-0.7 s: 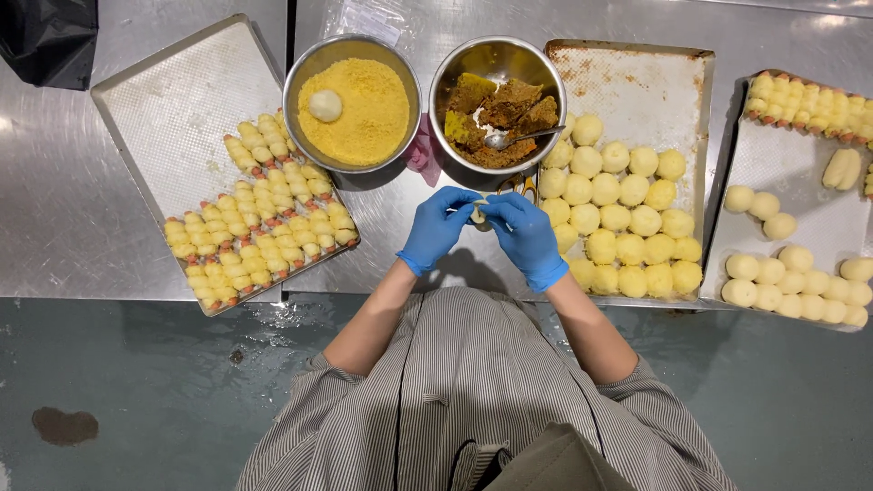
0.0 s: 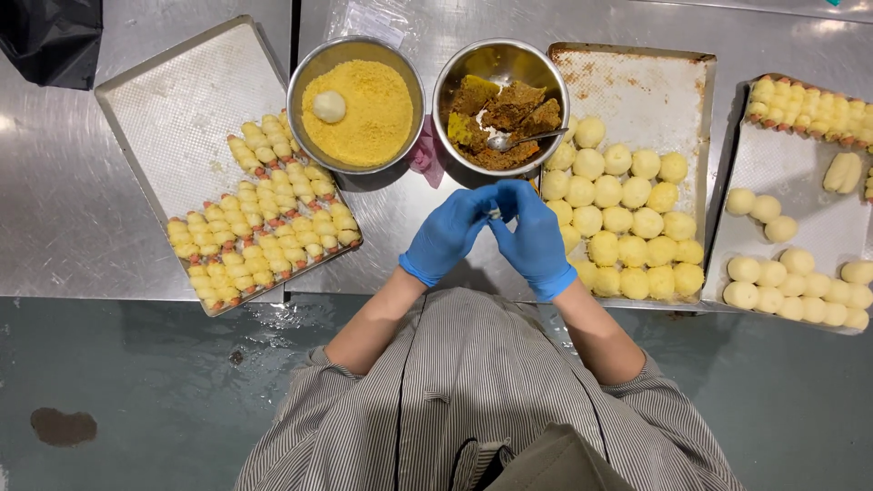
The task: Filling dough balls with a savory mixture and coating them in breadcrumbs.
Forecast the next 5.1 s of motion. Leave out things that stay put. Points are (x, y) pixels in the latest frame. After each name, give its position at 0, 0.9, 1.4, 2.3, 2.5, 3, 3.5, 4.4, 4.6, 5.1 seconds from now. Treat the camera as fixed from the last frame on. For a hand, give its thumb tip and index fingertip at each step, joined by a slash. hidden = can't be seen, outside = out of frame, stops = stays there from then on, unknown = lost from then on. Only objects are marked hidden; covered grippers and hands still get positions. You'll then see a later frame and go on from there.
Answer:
filled dough ball: (492, 214) (467, 238) (460, 220) (454, 190) (460, 190) (451, 191) (442, 197) (338, 149) (322, 142) (322, 142)
left hand: (485, 215)/(486, 185) (469, 192)/(489, 212) (452, 191)/(472, 202) (428, 184)/(448, 163) (431, 183)/(456, 165) (441, 187)/(454, 163) (427, 193)/(440, 167) (312, 125)/(288, 104) (403, 164)/(393, 164) (508, 230)/(506, 228)
right hand: (491, 213)/(495, 196) (478, 235)/(467, 215) (476, 232)/(457, 210) (480, 223)/(486, 175) (478, 232)/(499, 176) (469, 246)/(456, 225) (454, 239)/(445, 220) (538, 257)/(558, 230) (597, 283)/(620, 263) (722, 290)/(743, 282)

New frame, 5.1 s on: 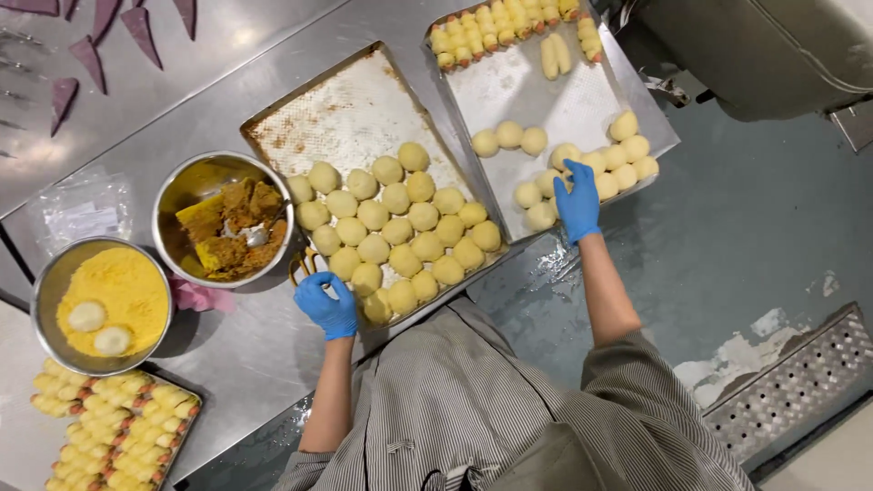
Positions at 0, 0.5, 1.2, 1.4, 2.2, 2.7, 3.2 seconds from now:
plain dough ball: (565, 157) (562, 141) (559, 118) (350, 274) (281, 311) (281, 301) hidden
left hand: (336, 277)/(329, 279) (346, 290)/(340, 290) (298, 313)/(292, 308) (329, 293)/(326, 280) (316, 322)/(302, 298) (306, 321)/(288, 288) (305, 304)/(283, 270)
right hand: (551, 182)/(562, 162) (526, 151)/(545, 137) (554, 121)/(585, 97) (362, 265)/(362, 236) (321, 324)/(308, 305) (323, 306)/(300, 289) (316, 306)/(292, 278)

